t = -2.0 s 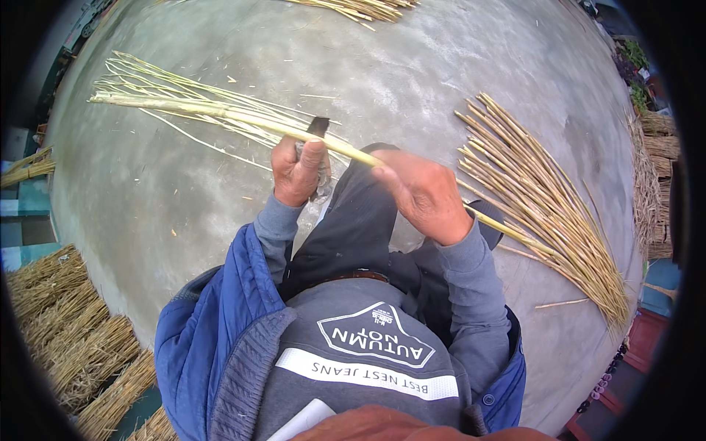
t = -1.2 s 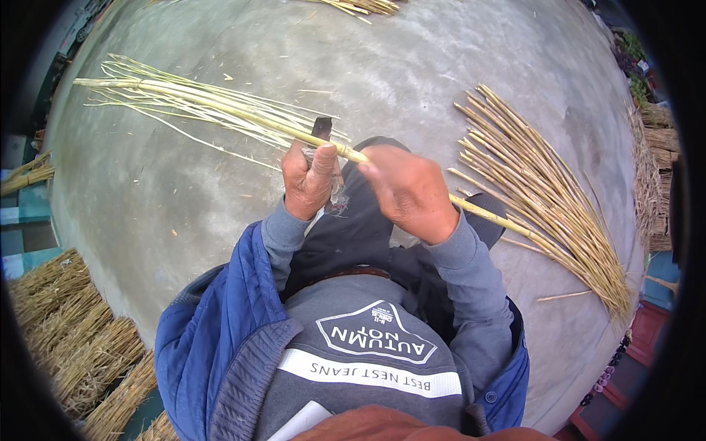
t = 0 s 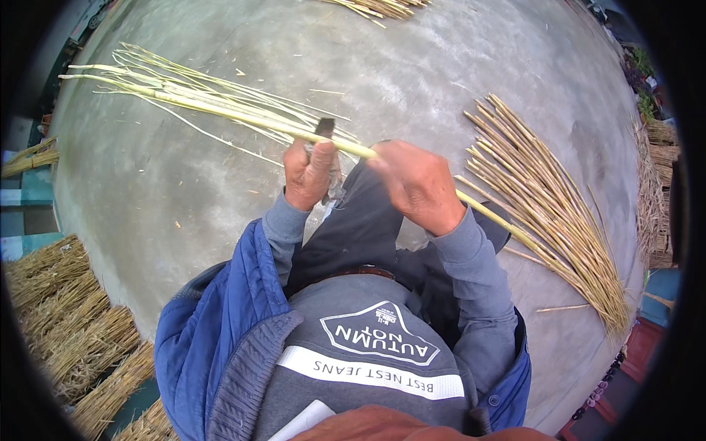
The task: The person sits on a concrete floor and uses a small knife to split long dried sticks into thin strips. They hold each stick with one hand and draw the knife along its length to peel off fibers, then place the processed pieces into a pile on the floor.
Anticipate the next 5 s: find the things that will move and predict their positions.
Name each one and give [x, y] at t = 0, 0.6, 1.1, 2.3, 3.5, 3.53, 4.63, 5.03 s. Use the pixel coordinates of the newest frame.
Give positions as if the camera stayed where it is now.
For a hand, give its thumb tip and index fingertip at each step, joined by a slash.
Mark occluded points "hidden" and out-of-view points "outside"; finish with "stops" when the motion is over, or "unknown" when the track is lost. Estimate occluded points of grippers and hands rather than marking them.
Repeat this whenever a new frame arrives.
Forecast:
small knife with wrapped handle: [325, 154] [340, 166] [351, 173] [326, 160] [316, 169] [311, 167] [342, 175] [360, 186]
long pale yellow-green stick: [347, 146] [340, 149] [335, 153] [337, 148] [365, 163] [365, 163] [352, 161] [357, 161]
left hand: [327, 143]/[337, 147] [333, 152]/[343, 151] [352, 161]/[348, 159] [330, 150]/[333, 148] [312, 152]/[328, 160] [312, 152]/[328, 161] [326, 152]/[344, 167] [353, 155]/[361, 171]
right hand: [377, 165]/[376, 155] [372, 167]/[378, 163] [366, 173]/[371, 169] [369, 168]/[376, 170] stops

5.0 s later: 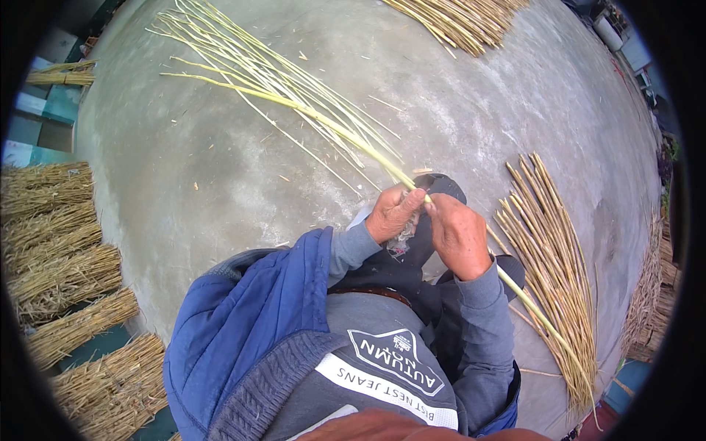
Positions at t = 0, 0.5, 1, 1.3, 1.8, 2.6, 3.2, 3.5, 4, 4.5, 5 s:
small knife with wrapped handle: [410, 215] [403, 203] [392, 179] [389, 166] [397, 195] [387, 192] [402, 206] [405, 216] [397, 198] stops
long pale yellow-green stick: [418, 192] [422, 197] [439, 197] [447, 201] [430, 201] [423, 199] [423, 201] [420, 205] [423, 195] [419, 194] [417, 195]
left hand: [415, 185]/[414, 201] [412, 186]/[410, 197] [402, 154]/[398, 173] [396, 139]/[392, 158] [407, 171]/[398, 188] [393, 167]/[390, 187] [411, 187]/[407, 205] [415, 198]/[413, 212] [400, 171]/[397, 189] [402, 176]/[397, 195] [404, 180]/[400, 196]
right hand: [433, 208]/[439, 212] [434, 209]/[436, 206] [445, 209]/[448, 211] [454, 209]/[458, 216] [437, 209]/[443, 216] [431, 208]/[436, 214] [428, 210]/[433, 216] [426, 214]/[425, 214] [435, 209]/[440, 213] [428, 206]/[432, 209] [426, 206]/[428, 206]

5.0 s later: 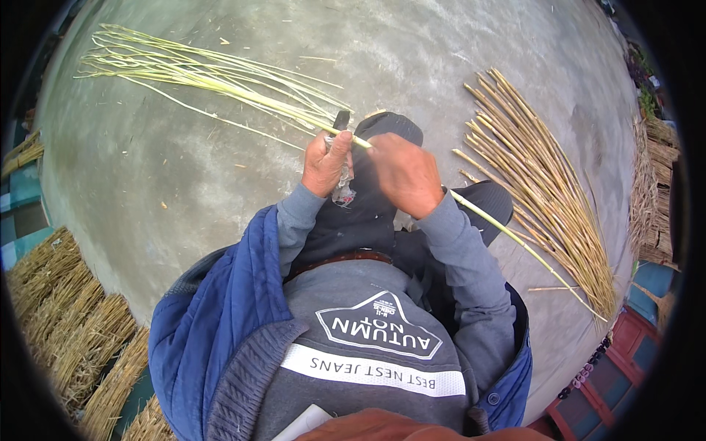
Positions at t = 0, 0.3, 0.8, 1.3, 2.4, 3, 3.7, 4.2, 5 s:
small knife with wrapped handle: [343, 155] [356, 166] [343, 154] [349, 155] [320, 137] [277, 107] [343, 153] [324, 141] [339, 148]
long pale yellow-green stick: [362, 142] [344, 137] [356, 140] [364, 142] [334, 123] [328, 106] [331, 124] [336, 123] [321, 120]
left hand: [343, 131]/[347, 148] [353, 143]/[357, 156] [339, 128]/[347, 148] [354, 134]/[357, 154] [325, 112]/[327, 133] [275, 77]/[284, 100] [338, 124]/[343, 144] [324, 114]/[330, 134] [329, 116]/[335, 136]
right hand: [373, 152]/[376, 151] [364, 154]/[370, 155] [374, 154]/[376, 153] [386, 159]/[384, 155] [387, 152]/[381, 146] [364, 130]/[362, 131] [355, 139]/[364, 146] stops

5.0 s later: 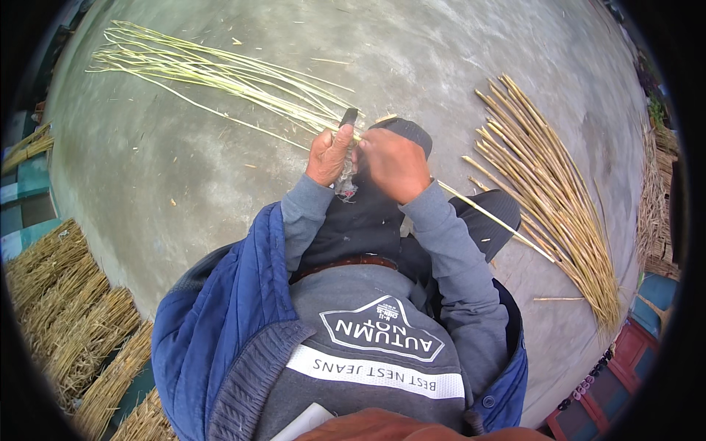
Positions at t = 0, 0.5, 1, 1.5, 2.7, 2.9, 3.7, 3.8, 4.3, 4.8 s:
small knife with wrapped handle: [347, 153] [345, 148] [342, 147] [348, 148] [360, 156] [352, 152] [338, 141] [323, 141] [258, 131] [291, 141]
long pale yellow-green stick: [330, 125] [326, 119] [310, 113] [294, 101] [278, 92] [269, 91] [228, 85] [229, 84] hidden hidden
left hand: [338, 121]/[344, 141] [339, 119]/[346, 138] [340, 121]/[344, 139] [343, 117]/[346, 136] [361, 128]/[366, 147] [355, 124]/[362, 147] [335, 117]/[343, 132] [318, 115]/[326, 129] [251, 105]/[262, 125] [302, 130]/[297, 130]
right hand: [368, 146]/[372, 148] [370, 142]/[377, 147] [365, 141]/[367, 143] [371, 139]/[378, 147] [374, 145]/[375, 150] [383, 145]/[381, 151] [374, 132]/[377, 122] [409, 121]/[413, 109] [545, 219]/[543, 215] [461, 243]/[460, 243]

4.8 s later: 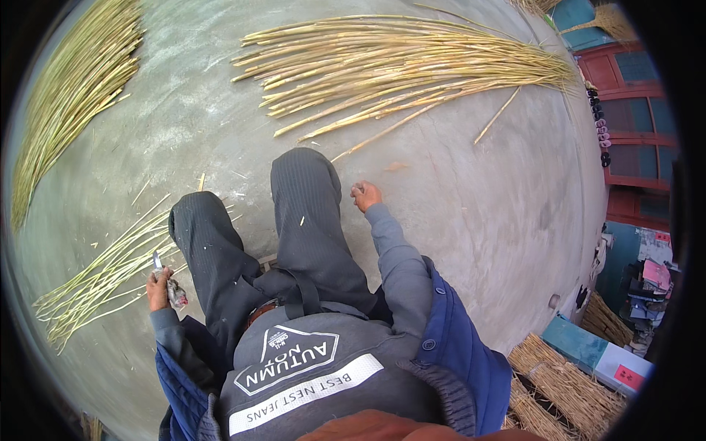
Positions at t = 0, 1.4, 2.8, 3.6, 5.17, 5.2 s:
small knife with wrapped handle: [167, 280] [218, 205] [150, 284] [154, 301] [155, 290] [155, 289]
thick tan stick: [432, 106] [418, 96] [270, 180] [228, 251] [206, 252] [206, 252]
left hand: [162, 268]/[163, 269] [222, 193]/[222, 192] [148, 277]/[146, 263] [158, 298]/[147, 277] [150, 297]/[156, 270] [158, 296]/[160, 269]
right hand: [351, 188]/[352, 188] [340, 155]/[339, 153] [218, 222]/[201, 202] [203, 275]/[173, 262] [181, 289]/[164, 271] [180, 290]/[165, 272]

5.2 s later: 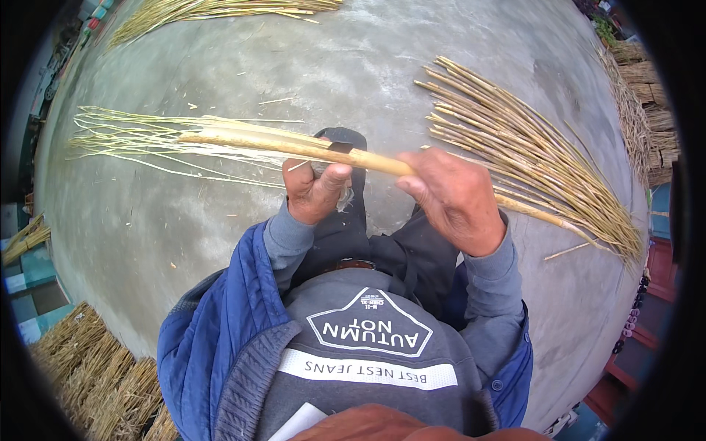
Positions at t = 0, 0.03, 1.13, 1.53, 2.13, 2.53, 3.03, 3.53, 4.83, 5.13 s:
small knife with wrapped handle: [336, 171] [337, 171] [361, 167] [360, 148] [353, 140] [311, 127] [352, 147] [346, 149] [359, 147] [320, 136]
thick tan stick: [443, 181] [442, 180] [406, 166] [416, 149] [400, 137] [390, 121] [379, 133] [359, 134] [348, 124] [345, 120]
left hand: [342, 171]/[343, 159] [350, 176]/[348, 161] [365, 174]/[365, 153] [376, 149]/[359, 124] [355, 136]/[362, 134] [320, 120]/[333, 122] [343, 129]/[345, 120] [344, 144]/[352, 134] [347, 128]/[338, 117] [313, 119]/[324, 119]
right hand: [393, 188]/[399, 164] [393, 188]/[399, 165] [387, 175]/[398, 163] [390, 155]/[396, 132] [406, 154]/[408, 128] [420, 143]/[420, 122] [404, 156]/[414, 142] [390, 161]/[403, 150] [402, 149]/[408, 130] [402, 154]/[408, 136]

